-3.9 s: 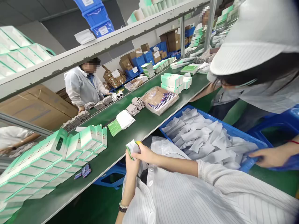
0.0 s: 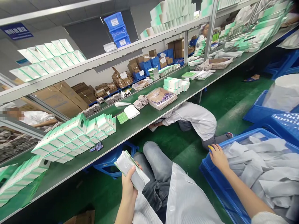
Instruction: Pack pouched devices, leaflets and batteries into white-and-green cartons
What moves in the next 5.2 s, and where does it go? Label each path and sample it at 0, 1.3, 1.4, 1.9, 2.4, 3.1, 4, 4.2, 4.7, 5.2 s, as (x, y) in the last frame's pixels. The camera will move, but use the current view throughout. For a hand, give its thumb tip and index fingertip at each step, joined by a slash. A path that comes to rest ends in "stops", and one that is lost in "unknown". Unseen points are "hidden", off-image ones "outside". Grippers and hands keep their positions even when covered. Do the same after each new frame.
white pouched device with green leaflets: (131, 170) (121, 144) (118, 140) (126, 126) (124, 144) (140, 118) (141, 118) (141, 118) (139, 119) (145, 124)
blue crate of white pouches: (262, 177) (262, 177) (262, 177) (260, 170) (273, 183) (277, 180) (268, 178) (267, 179) (255, 168) (174, 98)
left hand: (135, 165)/(133, 161) (126, 141)/(124, 139) (124, 137)/(122, 136) (131, 125)/(130, 124) (129, 140)/(127, 139) (145, 117)/(142, 115) (146, 117)/(143, 116) (146, 117)/(143, 115) (144, 118)/(141, 118) (149, 122)/(147, 121)
right hand: (211, 152)/(209, 148) (199, 149)/(197, 148) (202, 152)/(199, 150) (217, 163)/(221, 164) (217, 162)/(223, 163) (218, 162)/(221, 164) (221, 181)/(217, 178) (221, 188)/(215, 184) (217, 187)/(213, 184) (168, 131)/(169, 128)

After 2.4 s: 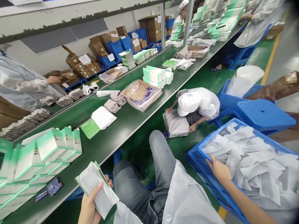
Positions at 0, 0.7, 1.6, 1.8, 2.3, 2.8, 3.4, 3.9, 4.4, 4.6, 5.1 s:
white pouched device with green leaflets: (97, 189) (118, 133) (120, 131) (120, 131) (117, 133) (127, 141) (124, 150) (121, 156) (148, 131) (168, 114) (163, 121)
white-and-green carton: (50, 146) (50, 146) (50, 146) (50, 146) (50, 146) (50, 146) (50, 146) (49, 149) (122, 143) (149, 140) (156, 143)
blue crate of white pouches: (250, 169) (257, 170) (254, 173) (255, 175) (247, 168) (194, 133) stops
left hand: (105, 180)/(102, 173) (126, 131)/(120, 126) (127, 129)/(123, 125) (127, 129)/(123, 125) (124, 130)/(120, 128) (132, 138)/(129, 133) (107, 159)/(101, 147) (58, 139)/(34, 135) unknown
right hand: (207, 160)/(210, 158) (208, 159)/(209, 159) (212, 177)/(208, 174) (213, 185)/(207, 181) (209, 185)/(205, 181) (160, 145)/(159, 137) (120, 146)/(124, 140) (118, 147)/(121, 143) (152, 121)/(149, 120) (173, 105)/(166, 105) (167, 114)/(166, 112)

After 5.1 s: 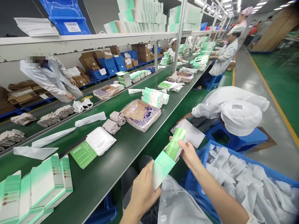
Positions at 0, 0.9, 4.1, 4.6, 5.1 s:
white pouched device with green leaflets: (174, 147) (146, 166) hidden hidden hidden
white-and-green carton: (163, 168) (147, 195) hidden hidden hidden
blue crate of white pouches: (245, 185) (245, 185) (254, 190) (257, 193) (253, 192)
left hand: (153, 186)/(154, 161) (154, 180)/(147, 166) unknown
right hand: (178, 141)/(174, 137) (146, 177)/(141, 158) (206, 142)/(208, 138) (206, 142)/(208, 140) (203, 148)/(204, 143)

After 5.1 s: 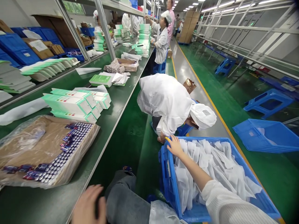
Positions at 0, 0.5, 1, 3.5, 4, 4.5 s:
white paper-wrapped package: (164, 133) (164, 133) (164, 133) (150, 128) (152, 125) (148, 121)
left hand: (106, 198)/(104, 188) (179, 193)/(170, 172) (175, 184)/(169, 169) unknown
right hand: (167, 146)/(167, 140) (186, 162)/(186, 156) (181, 137)/(182, 134) (157, 123)/(158, 124) (162, 119)/(161, 122) (152, 117)/(155, 120)

